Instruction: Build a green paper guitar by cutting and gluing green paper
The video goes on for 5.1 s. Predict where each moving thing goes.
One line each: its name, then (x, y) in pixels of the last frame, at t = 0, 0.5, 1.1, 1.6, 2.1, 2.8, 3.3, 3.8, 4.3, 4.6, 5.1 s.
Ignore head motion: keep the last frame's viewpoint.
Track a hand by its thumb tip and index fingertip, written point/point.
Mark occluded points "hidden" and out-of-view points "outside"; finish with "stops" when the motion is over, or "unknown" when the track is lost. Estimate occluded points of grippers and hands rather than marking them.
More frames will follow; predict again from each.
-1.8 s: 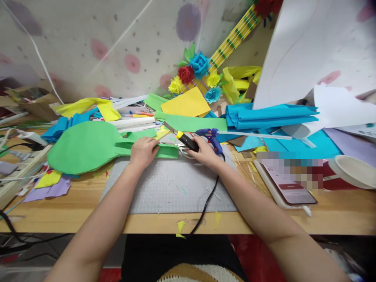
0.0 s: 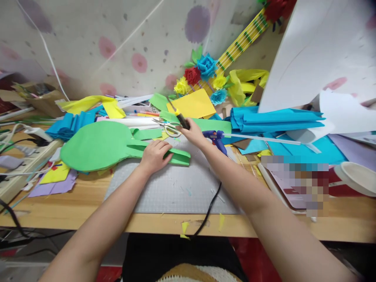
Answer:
green paper guitar: (112, 146) (116, 148) (116, 147) (113, 141) (120, 130) stops
black and yellow utility knife: (180, 117) (195, 160) (196, 157) (195, 155) (190, 154) (189, 158) (191, 157) (193, 157) (191, 156) stops
left hand: (171, 153)/(173, 148) (175, 148)/(175, 148) (172, 159)/(171, 154) (159, 158)/(166, 146) (157, 150)/(163, 140) (169, 163)/(172, 151) stops
right hand: (176, 129)/(180, 127) (198, 167)/(200, 161) (199, 164)/(201, 157) (197, 162)/(200, 155) (192, 161)/(197, 155) (193, 165)/(196, 157) (194, 164)/(191, 151) (197, 163)/(193, 150) (195, 161)/(190, 150) stops

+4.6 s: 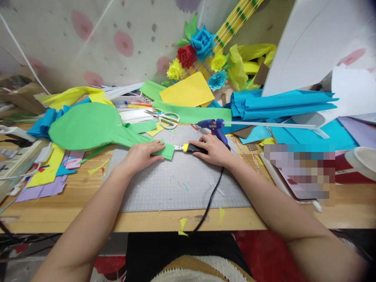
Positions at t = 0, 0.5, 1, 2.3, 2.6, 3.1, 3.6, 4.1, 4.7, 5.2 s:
black and yellow utility knife: (190, 148) (187, 148) (188, 146) (181, 142) (182, 143) (181, 143) (178, 142) (177, 142) (175, 141) (175, 140)
left hand: (162, 157)/(166, 147) (163, 158)/(166, 146) (162, 158)/(166, 146) (161, 157)/(165, 146) (162, 158)/(165, 147) (150, 152)/(151, 142) stops
right hand: (194, 153)/(189, 142) (191, 153)/(186, 142) (191, 151)/(187, 140) (183, 147)/(178, 138) (185, 147)/(180, 138) (183, 148)/(179, 138) (180, 148)/(175, 138) (180, 148)/(175, 138) (177, 146)/(172, 136) (177, 145)/(172, 135)

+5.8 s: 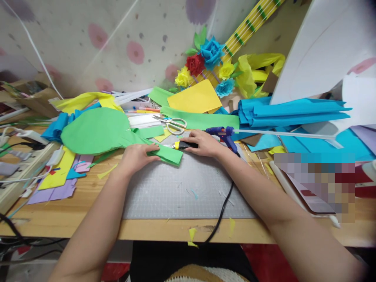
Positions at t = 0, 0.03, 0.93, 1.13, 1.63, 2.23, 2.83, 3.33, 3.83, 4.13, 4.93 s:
green paper guitar: (112, 134) (112, 134) (111, 134) (111, 134) (112, 134) (112, 134) (112, 134) (120, 141) (125, 144) stops
black and yellow utility knife: (182, 145) (182, 145) (176, 143) (176, 143) (176, 143) (176, 142) (174, 141) (183, 149) (189, 153) stops
left hand: (158, 157)/(158, 149) (158, 157)/(158, 149) (157, 148)/(160, 145) (156, 150)/(160, 147) (155, 150)/(160, 147) (155, 150)/(160, 147) (158, 151)/(160, 144) (168, 168)/(167, 148) (160, 162)/(161, 146) (165, 165)/(163, 149) (171, 167)/(170, 152)
right hand: (184, 149)/(179, 140) (184, 149)/(179, 140) (180, 148)/(171, 140) (178, 148)/(171, 139) (178, 148)/(172, 138) (178, 146)/(173, 137) (175, 146)/(170, 136) (186, 154)/(179, 143) (193, 159)/(187, 148) stops

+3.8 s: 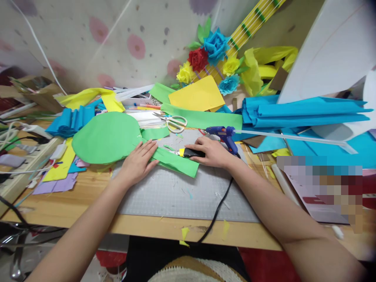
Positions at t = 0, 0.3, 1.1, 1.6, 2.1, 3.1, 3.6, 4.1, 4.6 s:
black and yellow utility knife: (187, 153) (188, 153) (187, 152) (187, 152) (186, 152) (185, 150) (181, 149) (183, 148) (177, 146)
left hand: (157, 161)/(159, 145) (162, 164)/(162, 147) (168, 166)/(168, 150) (166, 166)/(168, 154) (163, 164)/(169, 160) (163, 164)/(168, 160) (162, 162)/(167, 157) stops
right hand: (191, 158)/(185, 147) (191, 158)/(185, 148) (192, 157)/(185, 148) (190, 158)/(185, 148) (188, 158)/(183, 147) (187, 155)/(182, 144) (183, 154)/(178, 144) (186, 153)/(180, 142) (181, 151)/(174, 142)

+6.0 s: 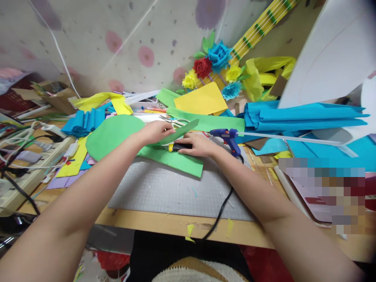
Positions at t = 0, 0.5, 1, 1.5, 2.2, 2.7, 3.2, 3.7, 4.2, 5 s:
black and yellow utility knife: (177, 147) (175, 147) (173, 146) (173, 145) (173, 144) (173, 144) (170, 142) stops
left hand: (175, 131)/(168, 136) (156, 148)/(161, 147) (153, 155)/(160, 150) stops
right hand: (179, 152)/(174, 143) (177, 152)/(172, 146) (176, 153)/(172, 143) (176, 152)/(172, 142) (177, 151)/(171, 141) (176, 150)/(173, 140) (173, 150)/(170, 140) stops

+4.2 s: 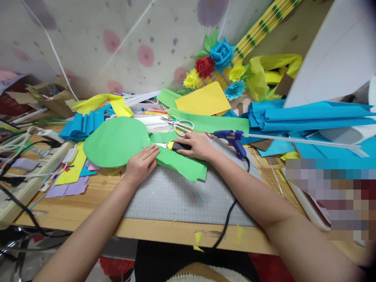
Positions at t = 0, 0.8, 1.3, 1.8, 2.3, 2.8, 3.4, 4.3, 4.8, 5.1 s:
green paper guitar: (130, 145) (131, 145) (130, 145) (131, 142) (131, 144) (127, 143) (137, 160) (137, 160) (141, 158) (141, 160)
black and yellow utility knife: (176, 146) (176, 145) (173, 144) (182, 140) (187, 140) (197, 145) stops
left hand: (154, 158)/(163, 151) (154, 158)/(162, 151) (155, 158)/(163, 151) (149, 149)/(154, 146) (141, 125)/(142, 119) (144, 146)/(141, 137) (168, 169)/(170, 154) (156, 154)/(154, 143) (162, 145)/(159, 136) (162, 143)/(159, 138)
right hand: (177, 151)/(174, 141) (177, 150)/(174, 140) (174, 149)/(171, 138) (183, 145)/(180, 136) (184, 145)/(186, 136) (168, 169)/(171, 148) (192, 174)/(185, 151) (234, 150)/(245, 154) (222, 144)/(228, 144) (223, 144)/(228, 145)

